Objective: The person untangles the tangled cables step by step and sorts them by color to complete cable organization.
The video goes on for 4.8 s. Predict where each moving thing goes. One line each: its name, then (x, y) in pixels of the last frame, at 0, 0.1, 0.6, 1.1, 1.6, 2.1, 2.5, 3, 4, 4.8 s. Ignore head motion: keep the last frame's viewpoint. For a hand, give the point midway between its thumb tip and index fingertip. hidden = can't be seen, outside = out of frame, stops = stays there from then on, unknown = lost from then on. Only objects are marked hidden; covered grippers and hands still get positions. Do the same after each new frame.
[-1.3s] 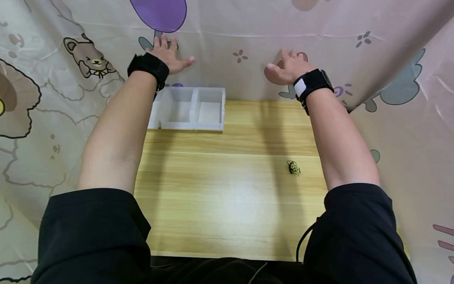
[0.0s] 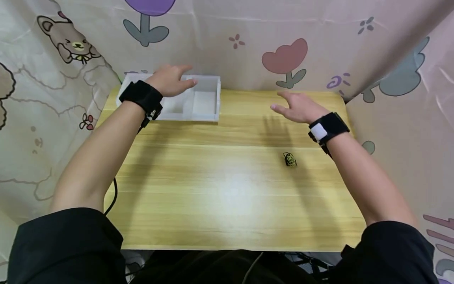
tangled black and yellow cable bundle: (289, 159) (289, 159) (289, 159) (288, 157) (274, 141) (253, 109) (246, 102) (243, 100) (249, 103) (251, 108)

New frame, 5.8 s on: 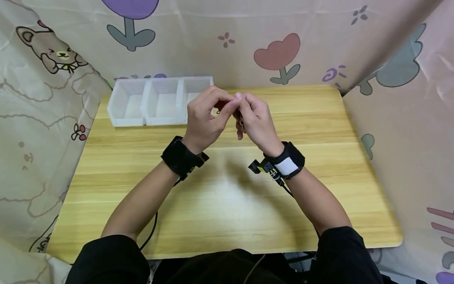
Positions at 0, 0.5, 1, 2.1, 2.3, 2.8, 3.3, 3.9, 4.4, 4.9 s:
tangled black and yellow cable bundle: (242, 121) (247, 114) (256, 113) (261, 124) (263, 129) (262, 130) (255, 126) (229, 121) (226, 123) (224, 122)
thin black cable: (232, 107) (233, 103) hidden (145, 71) (149, 85) (163, 105) (171, 102) (167, 106) stops
left hand: (240, 103) (224, 107) unknown
right hand: (238, 101) (244, 105) (258, 114) (262, 122) (260, 122) (257, 122) (254, 116) (238, 115) stops

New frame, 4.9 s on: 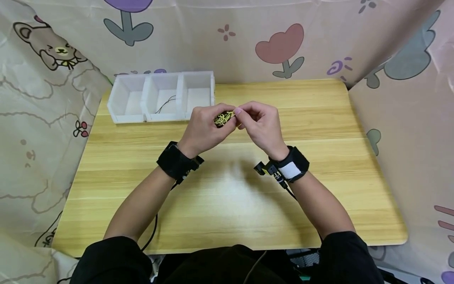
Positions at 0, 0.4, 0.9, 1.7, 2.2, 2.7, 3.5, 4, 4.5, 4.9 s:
tangled black and yellow cable bundle: (223, 119) (219, 121) (228, 122) (218, 128) (186, 120) (180, 120) (172, 120) (171, 116) (174, 117) (176, 119)
thin yellow cable: hidden (238, 110) (246, 106) (260, 100) (256, 87) (253, 79) (195, 80) (194, 85) (187, 100) (192, 99)
left hand: (240, 114) (233, 120) (240, 121) (227, 132) (198, 124) (185, 114) (177, 114) (173, 109) (178, 109) (180, 111)
right hand: (238, 111) (247, 104) (241, 105) (286, 71) unknown

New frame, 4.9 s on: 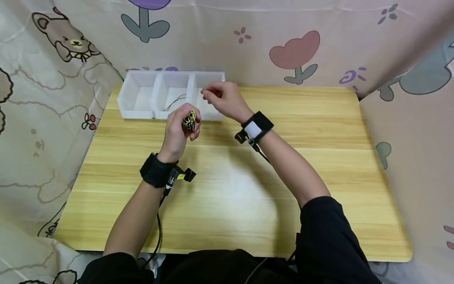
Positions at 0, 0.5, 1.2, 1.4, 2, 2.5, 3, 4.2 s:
tangled black and yellow cable bundle: (189, 121) (197, 121) (201, 120) (204, 121) (202, 117) (194, 112) (190, 109) (168, 114)
thin white cable: hidden hidden hidden (217, 118) (218, 121) (220, 124) (230, 128) hidden
left hand: (195, 112) (199, 108) (218, 112) (216, 114) (217, 113) (207, 109) (198, 103) (183, 111)
right hand: (204, 92) (204, 114) (215, 115) (223, 114) (222, 123) (234, 129) (242, 133) unknown

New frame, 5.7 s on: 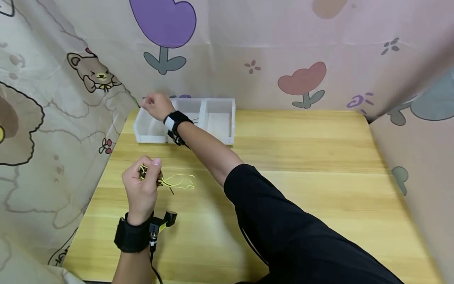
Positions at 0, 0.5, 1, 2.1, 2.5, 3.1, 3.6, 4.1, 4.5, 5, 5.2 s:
tangled black and yellow cable bundle: hidden (149, 170) (158, 157) (194, 149) (200, 147) (196, 149) (198, 146) (156, 144) (162, 146) stops
thin yellow cable: hidden (181, 177) (189, 166) (214, 149) (223, 144) (230, 152) (215, 153) (222, 130) (227, 115) (218, 105) (217, 103)

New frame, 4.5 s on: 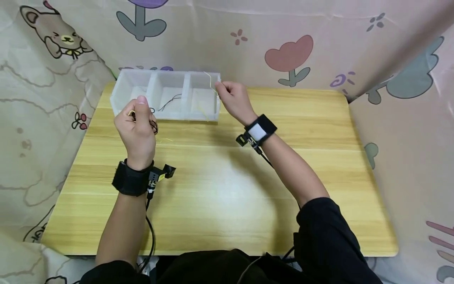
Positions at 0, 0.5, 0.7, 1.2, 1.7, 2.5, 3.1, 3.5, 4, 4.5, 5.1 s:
tangled black and yellow cable bundle: (140, 119) (137, 120) (139, 121) (137, 123) (144, 124) (171, 127) (183, 120) (187, 125) (193, 127) (199, 127) (195, 126)
thin yellow cable: (211, 87) (202, 78) (201, 76) (200, 90) (203, 99) stops
left hand: (145, 110) (143, 112) (143, 113) (142, 115) (149, 113) (166, 109) (182, 107) (200, 123) (196, 122) (209, 128) (206, 122)
right hand: (224, 90) (207, 73) (204, 73) (205, 75) (206, 75) (179, 152) (199, 122) (202, 122) (210, 124) (220, 108) (212, 119)

